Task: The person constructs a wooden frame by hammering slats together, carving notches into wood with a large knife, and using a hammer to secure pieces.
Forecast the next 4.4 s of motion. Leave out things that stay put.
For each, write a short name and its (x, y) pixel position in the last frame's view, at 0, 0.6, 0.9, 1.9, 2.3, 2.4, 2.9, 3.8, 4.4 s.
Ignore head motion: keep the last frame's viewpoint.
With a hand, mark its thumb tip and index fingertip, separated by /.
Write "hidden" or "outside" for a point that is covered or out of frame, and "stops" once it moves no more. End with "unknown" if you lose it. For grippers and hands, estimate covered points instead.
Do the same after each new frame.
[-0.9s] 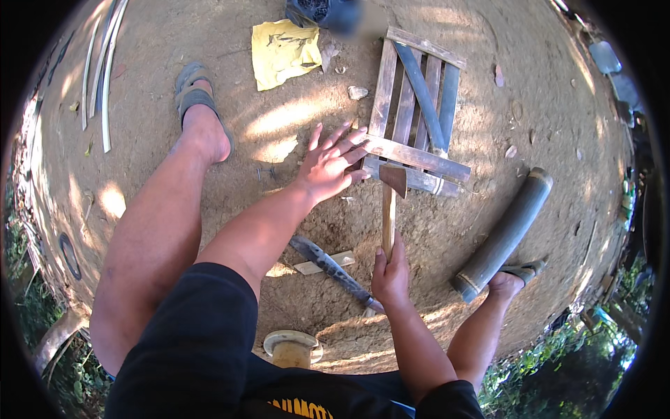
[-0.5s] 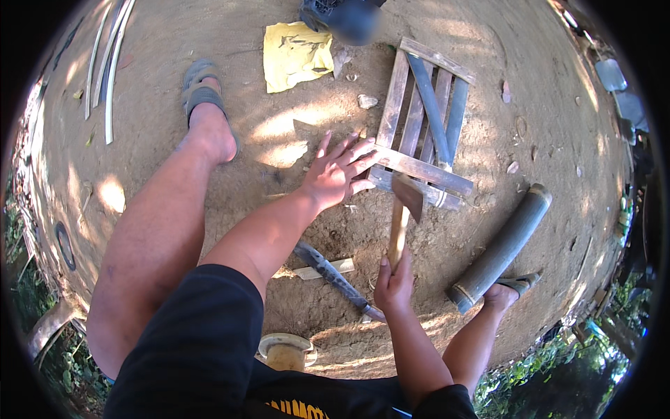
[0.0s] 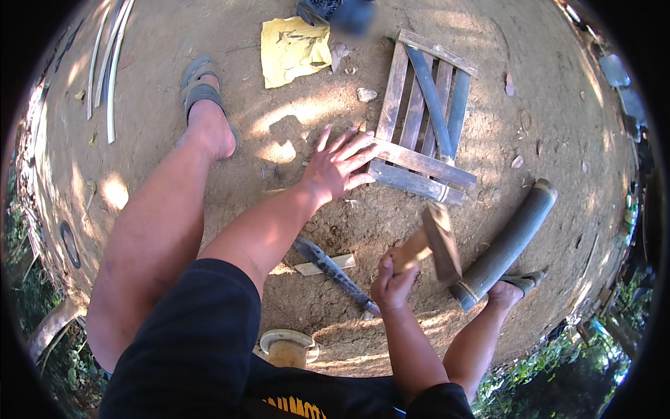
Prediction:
hatchet with wooden handle: (421, 247) (405, 222) (378, 217) (384, 214) (379, 213) (386, 216) (397, 216) (404, 213) (402, 210)
left hand: (371, 179)/(376, 146) (367, 179)/(373, 146) (366, 178)/(375, 145) (364, 179)/(374, 162) stops
right hand: (382, 254)/(398, 237) (377, 254)/(382, 246) (366, 251)/(363, 247) (363, 247)/(362, 248) (363, 249)/(361, 249) (363, 248)/(362, 249) (370, 254)/(378, 247) (391, 250)/(404, 233) (392, 244)/(407, 229)

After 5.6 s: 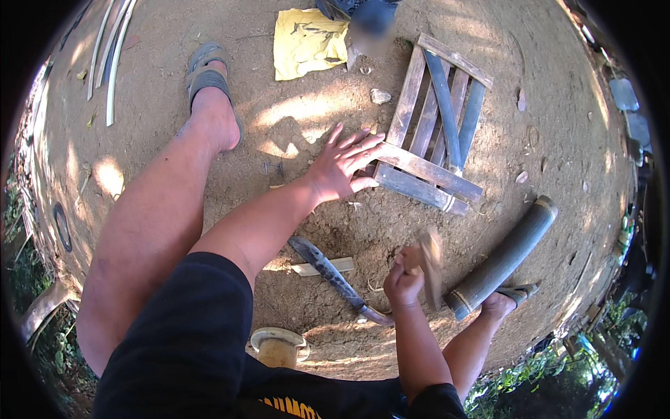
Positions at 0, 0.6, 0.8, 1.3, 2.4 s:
hatchet with wooden handle: (422, 262) (394, 209) (417, 222) (416, 259) (407, 263)
left hand: (372, 184)/(383, 145) (372, 182)/(381, 144) (373, 184)/(382, 146) (355, 223)/(350, 200) (278, 164)/(275, 163)
right hand: (393, 252)/(405, 238) (396, 249)/(412, 234) (402, 252)/(416, 237) (403, 285)/(418, 273) (399, 293)/(413, 280)

